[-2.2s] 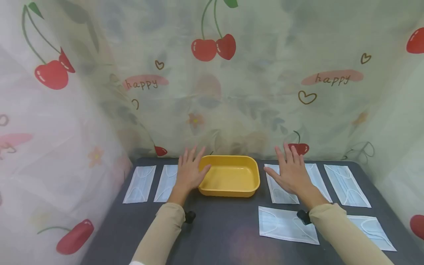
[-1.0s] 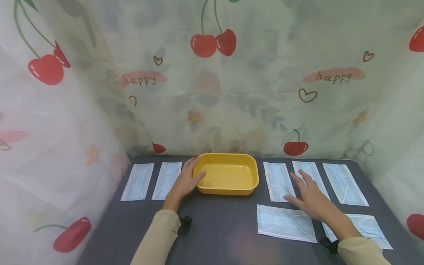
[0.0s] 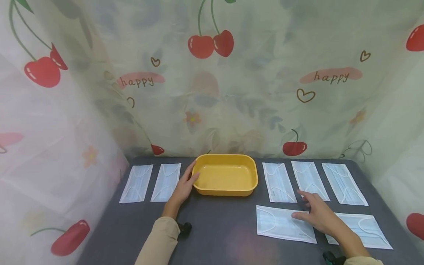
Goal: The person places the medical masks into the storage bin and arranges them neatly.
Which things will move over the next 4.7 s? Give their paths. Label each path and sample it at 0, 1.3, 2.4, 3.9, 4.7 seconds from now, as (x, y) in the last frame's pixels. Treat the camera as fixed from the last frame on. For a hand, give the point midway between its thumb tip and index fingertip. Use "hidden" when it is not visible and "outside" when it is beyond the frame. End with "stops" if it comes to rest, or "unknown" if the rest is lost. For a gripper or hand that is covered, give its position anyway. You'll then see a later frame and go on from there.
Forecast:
light blue medical mask: (285, 224) (284, 224) (284, 208) (280, 179) (263, 166)
right hand: (292, 201) (295, 213) (298, 197) (300, 169) (282, 158)

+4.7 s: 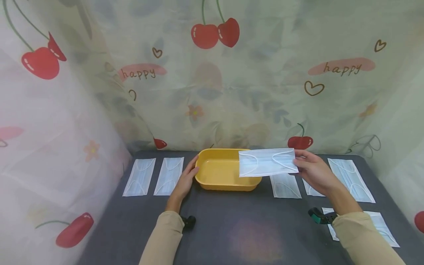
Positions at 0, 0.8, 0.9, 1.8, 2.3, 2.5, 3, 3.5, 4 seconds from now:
light blue medical mask: (268, 162) (248, 157) (245, 156) (234, 154) (230, 157) (228, 159) (224, 161) (221, 165) (222, 169)
right hand: (288, 153) (267, 148) (264, 147) (249, 144) (243, 148) (241, 149) (237, 151) (235, 155) (235, 158)

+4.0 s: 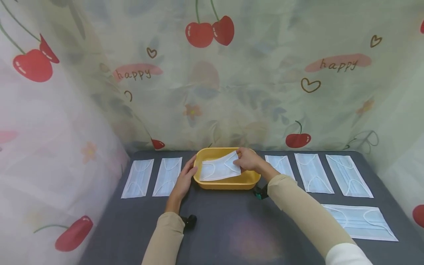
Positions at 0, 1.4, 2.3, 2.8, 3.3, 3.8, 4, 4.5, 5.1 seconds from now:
right hand: (233, 157) (230, 155) (243, 154) (254, 155) (268, 156) (278, 163) (281, 168) (286, 177) (286, 181)

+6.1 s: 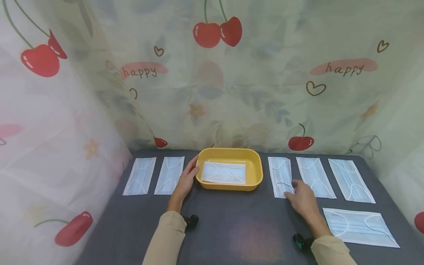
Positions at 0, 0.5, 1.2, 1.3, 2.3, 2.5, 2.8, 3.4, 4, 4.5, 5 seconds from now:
light blue medical mask: (282, 177) (283, 176) (290, 171) (289, 171) (296, 165) (297, 162) (298, 159) (295, 151) (288, 146) (279, 145) (265, 147)
right hand: (287, 185) (296, 180) (302, 177) (303, 176) (315, 166) (317, 163) (318, 159) (316, 150) (310, 145) (300, 141) (287, 142)

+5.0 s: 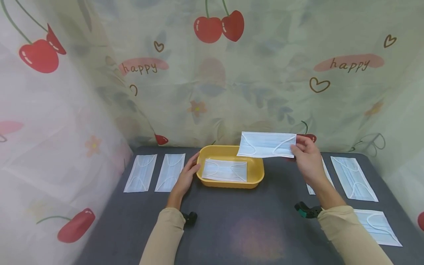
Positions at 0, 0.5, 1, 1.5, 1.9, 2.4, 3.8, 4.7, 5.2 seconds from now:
light blue medical mask: (267, 145) (252, 149) (242, 152) (235, 148) (232, 155) (227, 161) (224, 169) stops
right hand: (290, 139) (274, 143) (262, 148) (254, 143) (248, 149) (243, 153) (239, 156) (236, 157) (235, 156)

